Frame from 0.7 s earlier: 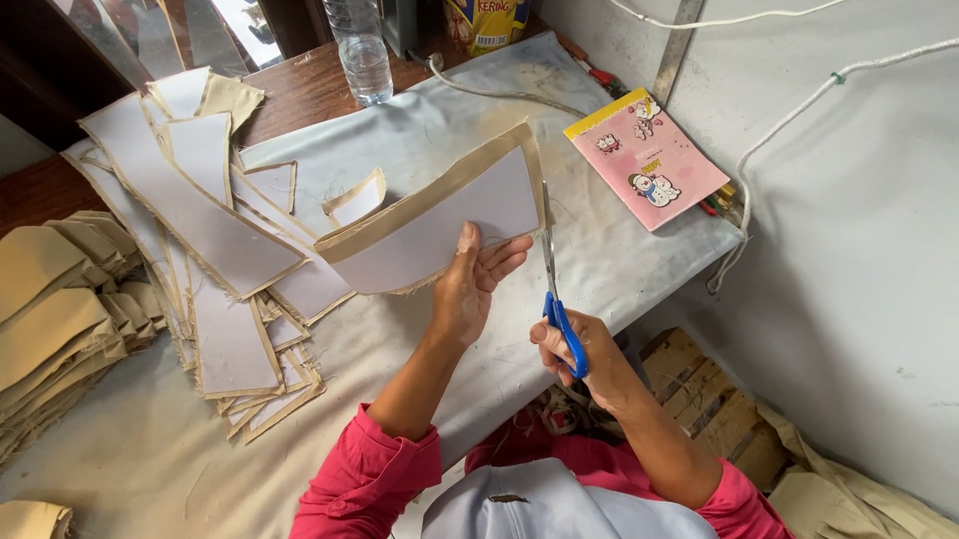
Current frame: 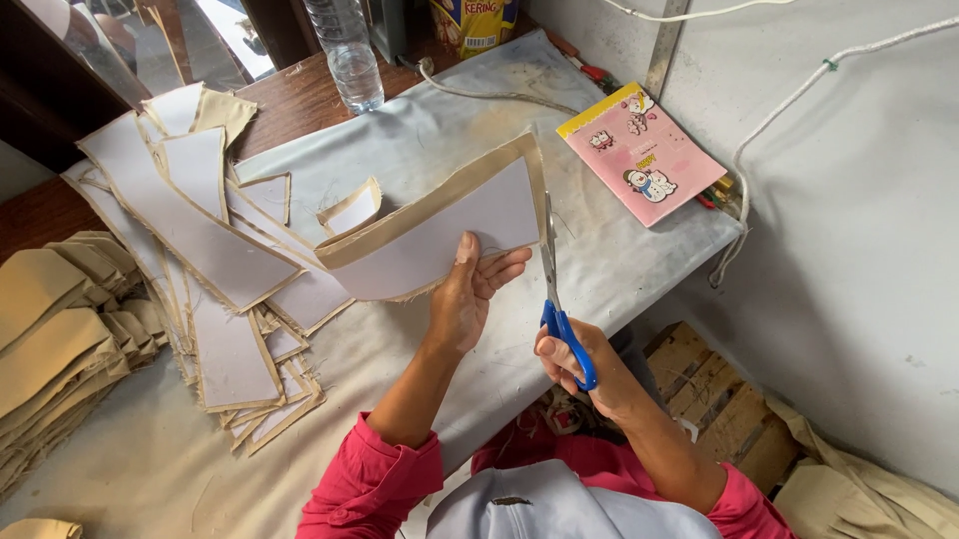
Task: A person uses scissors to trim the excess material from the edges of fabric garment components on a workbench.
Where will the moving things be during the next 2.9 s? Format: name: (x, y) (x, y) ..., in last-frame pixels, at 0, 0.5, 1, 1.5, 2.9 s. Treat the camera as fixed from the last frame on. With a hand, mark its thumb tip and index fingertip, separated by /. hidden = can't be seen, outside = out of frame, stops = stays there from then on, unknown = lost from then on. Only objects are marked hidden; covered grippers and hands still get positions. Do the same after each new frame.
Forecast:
blue-handled scissors: (554, 305) (556, 305) (555, 309) (565, 300) (581, 294)
white and beige fabric strip: (427, 235) (428, 234) (427, 232) (448, 242) (466, 245)
left hand: (463, 237)/(516, 244) (465, 239)/(517, 245) (464, 236)/(516, 246) (485, 245)/(536, 259) (504, 250)/(549, 265)
right hand: (537, 340)/(537, 350) (541, 340)/(544, 360) (537, 342)/(544, 368) (546, 333)/(544, 360) (555, 319)/(555, 349)

